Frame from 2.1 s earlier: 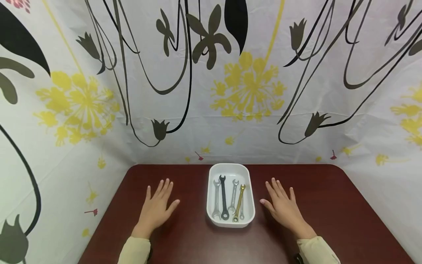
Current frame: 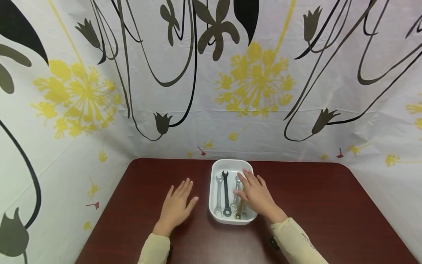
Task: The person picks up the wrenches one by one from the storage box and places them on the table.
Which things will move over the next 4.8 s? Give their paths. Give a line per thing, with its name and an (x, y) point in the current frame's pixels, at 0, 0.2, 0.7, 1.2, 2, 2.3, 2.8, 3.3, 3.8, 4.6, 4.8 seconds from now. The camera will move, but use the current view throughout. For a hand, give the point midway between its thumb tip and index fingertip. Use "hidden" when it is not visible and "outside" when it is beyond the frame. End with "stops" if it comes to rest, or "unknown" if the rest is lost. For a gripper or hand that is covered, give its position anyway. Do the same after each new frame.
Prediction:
left hand: (199, 191) (200, 191) (205, 194) (208, 199) (211, 204) (212, 206) stops
right hand: (241, 183) (239, 182) (234, 183) (231, 185) (230, 195) (230, 196) (230, 198) (230, 199) (231, 201) (233, 199) (233, 198)

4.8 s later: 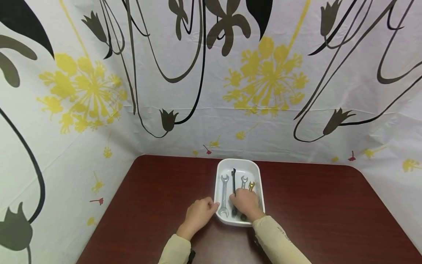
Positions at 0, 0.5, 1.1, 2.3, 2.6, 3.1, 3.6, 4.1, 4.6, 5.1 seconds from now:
black combination wrench: (234, 192) (232, 189) (232, 183) (246, 172) (254, 174) (263, 179) (271, 185) (272, 194) (270, 197) (269, 197)
right hand: (239, 199) (238, 195) (238, 189) (250, 177) (259, 179) (268, 184) (276, 190) (277, 198) (276, 203) (277, 203)

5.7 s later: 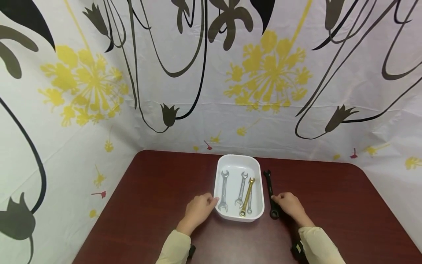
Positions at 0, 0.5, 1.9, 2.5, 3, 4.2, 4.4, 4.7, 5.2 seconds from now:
right hand: (280, 201) (279, 199) (234, 183) (224, 196) (225, 197) stops

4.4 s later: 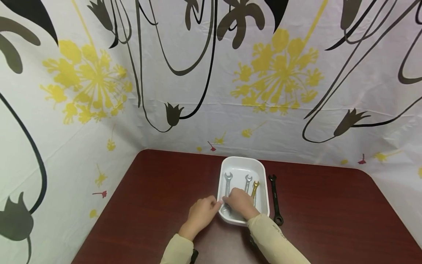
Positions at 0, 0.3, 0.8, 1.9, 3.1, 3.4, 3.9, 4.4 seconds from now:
large silver open-end wrench: (228, 194) (227, 194) (227, 193) (229, 191) (228, 189) (229, 186) (232, 181) (236, 182)
right hand: (231, 200) (231, 200) (232, 199) (234, 198) (234, 193) (235, 190) (235, 186) (241, 187)

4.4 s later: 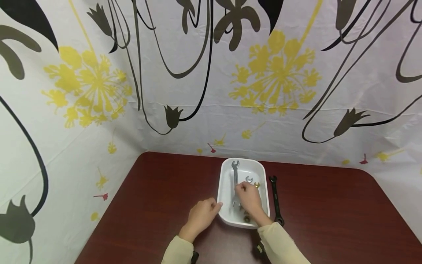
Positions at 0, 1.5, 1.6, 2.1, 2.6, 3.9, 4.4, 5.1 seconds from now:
large silver open-end wrench: (236, 183) (273, 188) (275, 189) (284, 194) (285, 197) (285, 199) stops
right hand: (241, 188) (279, 192) (281, 192) (290, 198) (294, 203) (293, 206) stops

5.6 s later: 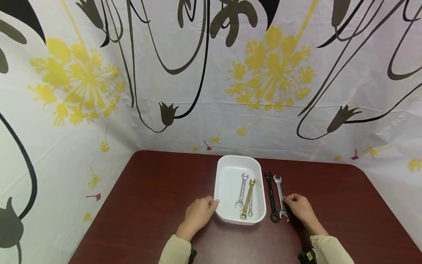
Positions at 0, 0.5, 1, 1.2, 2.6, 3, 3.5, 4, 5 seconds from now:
left hand: (219, 206) (219, 206) (219, 206) (219, 206) (218, 199) (224, 193) (235, 190) (242, 191) (245, 199)
right hand: (290, 201) (286, 197) (276, 198) (272, 202) (265, 207) stops

